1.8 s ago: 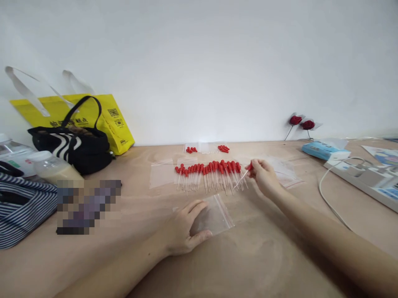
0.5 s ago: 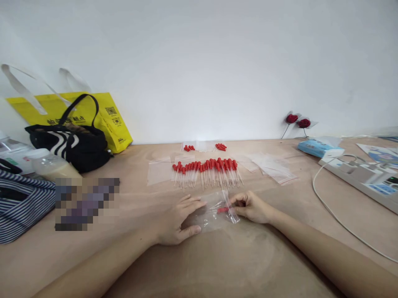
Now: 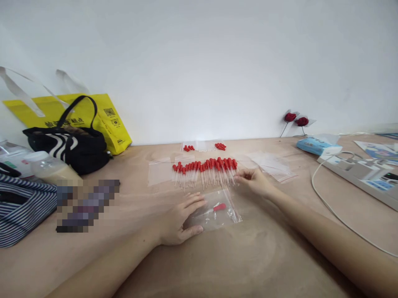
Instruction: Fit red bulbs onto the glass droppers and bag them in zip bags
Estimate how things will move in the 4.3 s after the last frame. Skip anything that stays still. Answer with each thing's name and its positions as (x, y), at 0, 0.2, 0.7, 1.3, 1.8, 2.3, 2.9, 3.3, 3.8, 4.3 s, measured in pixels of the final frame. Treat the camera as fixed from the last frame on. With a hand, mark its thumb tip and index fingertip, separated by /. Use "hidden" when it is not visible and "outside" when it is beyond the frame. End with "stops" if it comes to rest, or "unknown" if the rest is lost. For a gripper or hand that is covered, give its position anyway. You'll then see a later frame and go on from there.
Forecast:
glass dropper with red bulb: hidden hidden (236, 168) (248, 184) (226, 196) (216, 203) (208, 204) stops
glass dropper with red bulb: hidden hidden hidden hidden hidden hidden (240, 172) (242, 166) (242, 182) (221, 198)
right hand: (234, 178)/(235, 181) (233, 161)/(235, 161) (230, 155)/(231, 159) (257, 171)/(257, 173) (239, 184)/(240, 185) (225, 202)/(223, 206) (236, 165)/(239, 162) (240, 162)/(244, 152) (242, 178)/(249, 168) (229, 196)/(227, 190)

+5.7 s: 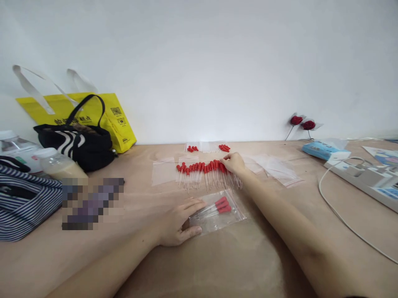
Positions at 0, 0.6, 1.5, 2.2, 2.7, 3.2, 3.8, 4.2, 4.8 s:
glass dropper with red bulb: (227, 170) (251, 190) (224, 215) (219, 217) stops
glass dropper with red bulb: hidden hidden hidden (238, 174) (250, 171) (248, 190) (230, 204) (220, 207) (215, 209)
right hand: (221, 159)/(223, 161) (259, 172)/(259, 179) (236, 214)/(235, 212) (230, 170)/(236, 174) (244, 172)/(249, 160) (247, 183)/(249, 187) (240, 197)/(237, 197) (234, 203)/(230, 197) (235, 202)/(230, 193)

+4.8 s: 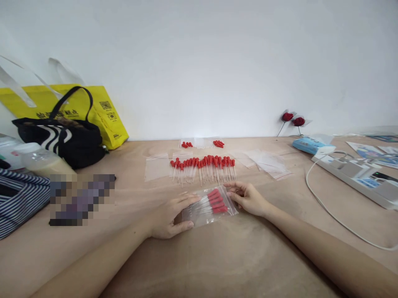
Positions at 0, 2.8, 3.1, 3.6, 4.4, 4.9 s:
clear zip bag: (210, 206) (143, 185) stops
clear zip bag: (158, 168) hidden (175, 182) (206, 215) (207, 211) (212, 209)
right hand: (227, 195)/(223, 187) (230, 198)/(226, 200) (229, 196)/(224, 193) (227, 204)/(220, 205) (233, 254)/(212, 223) (230, 169)/(229, 172)

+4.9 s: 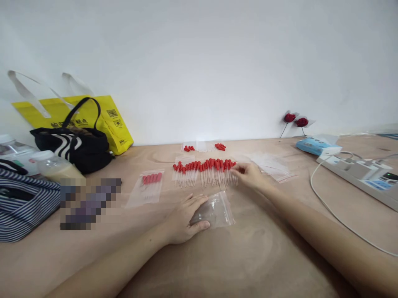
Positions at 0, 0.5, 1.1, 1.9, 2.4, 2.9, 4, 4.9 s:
glass dropper with red bulb: (235, 173) (234, 171) (241, 188) (212, 213) stops
glass dropper with red bulb: hidden hidden hidden hidden (236, 172) (239, 173) (213, 217) (211, 216)
left hand: (208, 224)/(209, 199) (208, 226)/(210, 200) (208, 225)/(208, 199) (202, 225)/(205, 199) (198, 232)/(206, 206) stops
right hand: (231, 172)/(230, 175) (229, 161)/(230, 163) (249, 171)/(253, 177) (223, 211)/(222, 212) (237, 166)/(235, 168) (240, 161)/(240, 161) (227, 214)/(226, 215) (232, 153)/(233, 159)

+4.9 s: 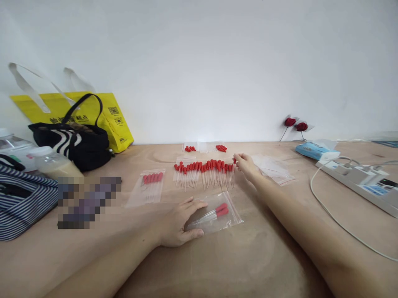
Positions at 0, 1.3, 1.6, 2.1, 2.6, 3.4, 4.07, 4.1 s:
glass dropper with red bulb: (234, 169) (216, 208) (213, 211) (210, 209) stops
glass dropper with red bulb: hidden hidden hidden (234, 174) (244, 186) (221, 219) (214, 218) (214, 218)
right hand: (235, 155)/(235, 161) (225, 199)/(227, 196) (224, 202)/(224, 193) (233, 164)/(233, 166) (249, 167)/(250, 174) (237, 213)/(236, 209) (227, 212)/(232, 207) (228, 214)/(232, 208)

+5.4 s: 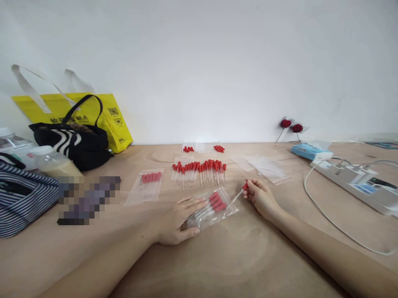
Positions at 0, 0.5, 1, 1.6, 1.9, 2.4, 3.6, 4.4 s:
clear zip bag: (211, 209) (211, 208) (211, 211) (204, 213) (199, 215) (149, 180) (155, 181) (155, 181)
clear zip bag: (184, 161) (184, 161) (184, 161) (184, 161) (184, 161) (184, 161) hidden (193, 164)
glass dropper with red bulb: (238, 195) (221, 209) (210, 218) hidden hidden hidden hidden hidden
left hand: (198, 232)/(209, 204) (199, 232)/(210, 204) (199, 231)/(210, 203) (216, 196)/(215, 190) (211, 194)/(206, 194) (152, 165)/(148, 165) unknown
right hand: (247, 179)/(248, 182) (232, 204)/(232, 203) (226, 214)/(229, 207) (223, 206)/(225, 208) (224, 203)/(226, 207) (224, 205)/(226, 208) (225, 207)/(225, 210) (222, 199)/(222, 188)

